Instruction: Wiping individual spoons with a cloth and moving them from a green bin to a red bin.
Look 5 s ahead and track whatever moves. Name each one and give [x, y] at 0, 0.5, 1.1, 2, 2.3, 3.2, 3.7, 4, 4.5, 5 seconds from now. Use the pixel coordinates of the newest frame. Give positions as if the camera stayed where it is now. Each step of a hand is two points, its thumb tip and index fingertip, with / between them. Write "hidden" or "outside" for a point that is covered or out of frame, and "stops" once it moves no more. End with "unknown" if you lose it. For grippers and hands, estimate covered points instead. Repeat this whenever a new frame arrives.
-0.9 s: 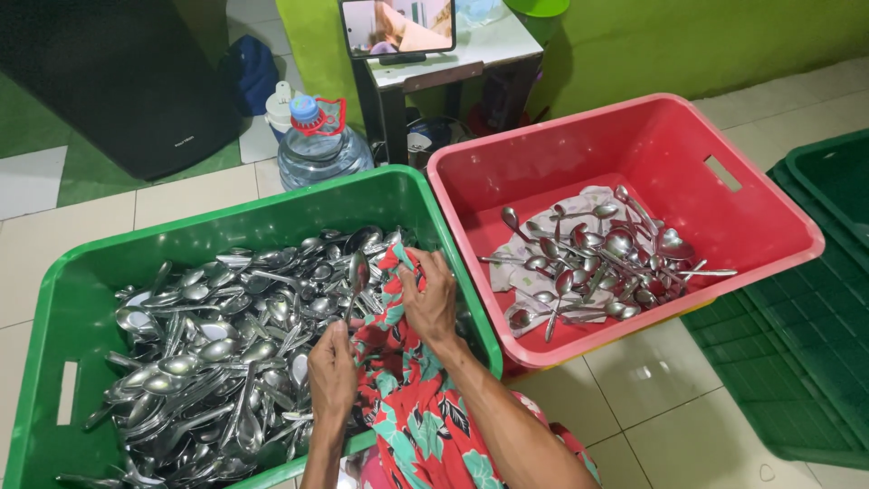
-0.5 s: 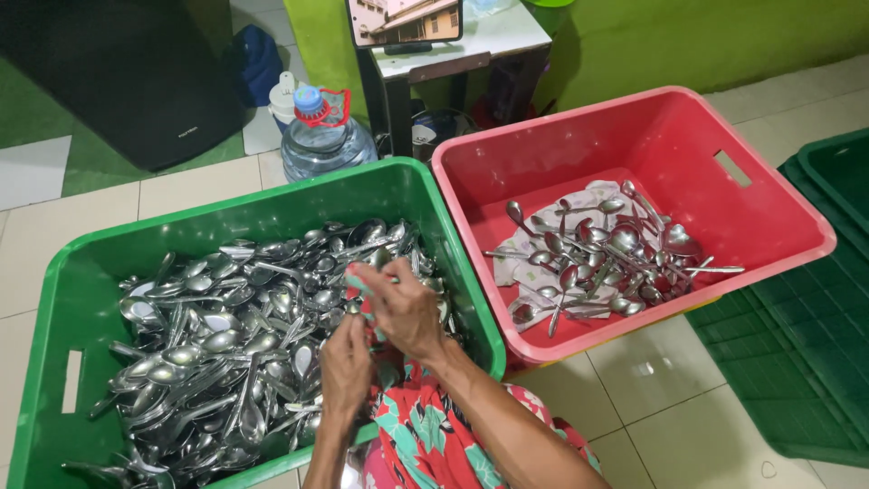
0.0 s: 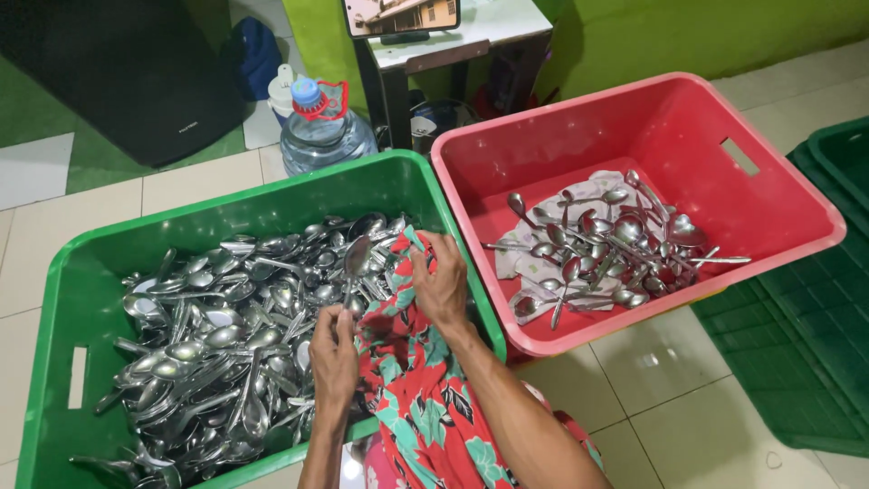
red and teal floral cloth: [414, 374] [417, 395] [416, 370] [413, 387] [411, 403] [405, 399] [406, 395] [403, 396] [402, 393] [412, 400]
metal spoon: [348, 292] [369, 300] [346, 293] [368, 299] [338, 334] [311, 327] [335, 303] [325, 307] [308, 317] [355, 238]
left hand: [345, 315]/[357, 318] [365, 319]/[378, 327] [342, 318]/[357, 320] [348, 314]/[349, 311] [293, 276]/[330, 265] [240, 303]/[243, 306] [283, 296]/[287, 296] [253, 304]/[257, 306] [233, 300]/[239, 295] [368, 304]/[378, 293]
right hand: [414, 251]/[417, 234] [387, 278]/[374, 257] [416, 255]/[423, 240] [365, 293]/[378, 272] [334, 332]/[339, 333] [376, 354]/[366, 346] [352, 318]/[327, 278] [362, 324]/[348, 286] [354, 333]/[363, 321] [373, 285]/[391, 284]

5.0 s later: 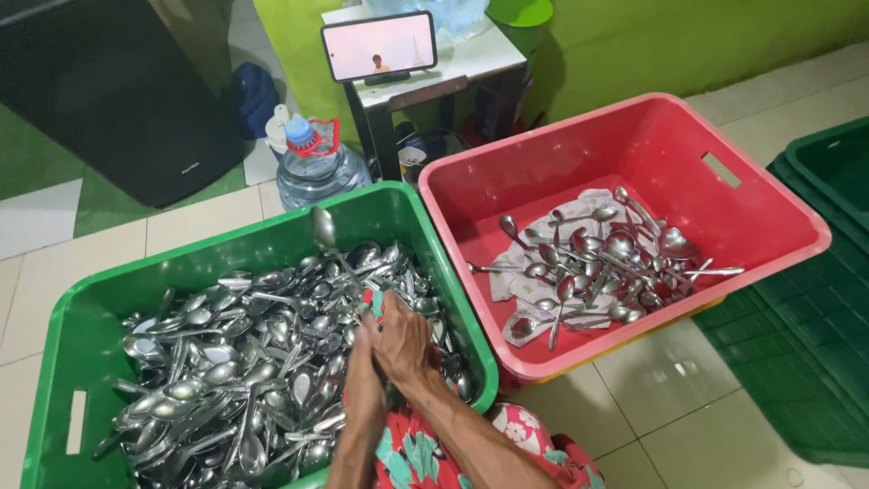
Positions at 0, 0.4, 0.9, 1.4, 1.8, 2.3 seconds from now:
red and teal floral cloth: [410, 428] [403, 424] [396, 415] [408, 426] [408, 399] [412, 398]
metal spoon: [348, 269] [342, 270] [320, 326] [349, 336] [334, 358] [343, 353]
left hand: [361, 333]/[373, 321] [332, 338]/[344, 327] [321, 327]/[344, 329] [354, 349]/[371, 357] [337, 368]/[352, 371] [342, 360]/[363, 371]
right hand: [367, 313]/[385, 312] [358, 313]/[365, 312] [385, 303]/[373, 296] [362, 312]/[362, 277] [394, 283]/[400, 262] [399, 273]/[396, 263]

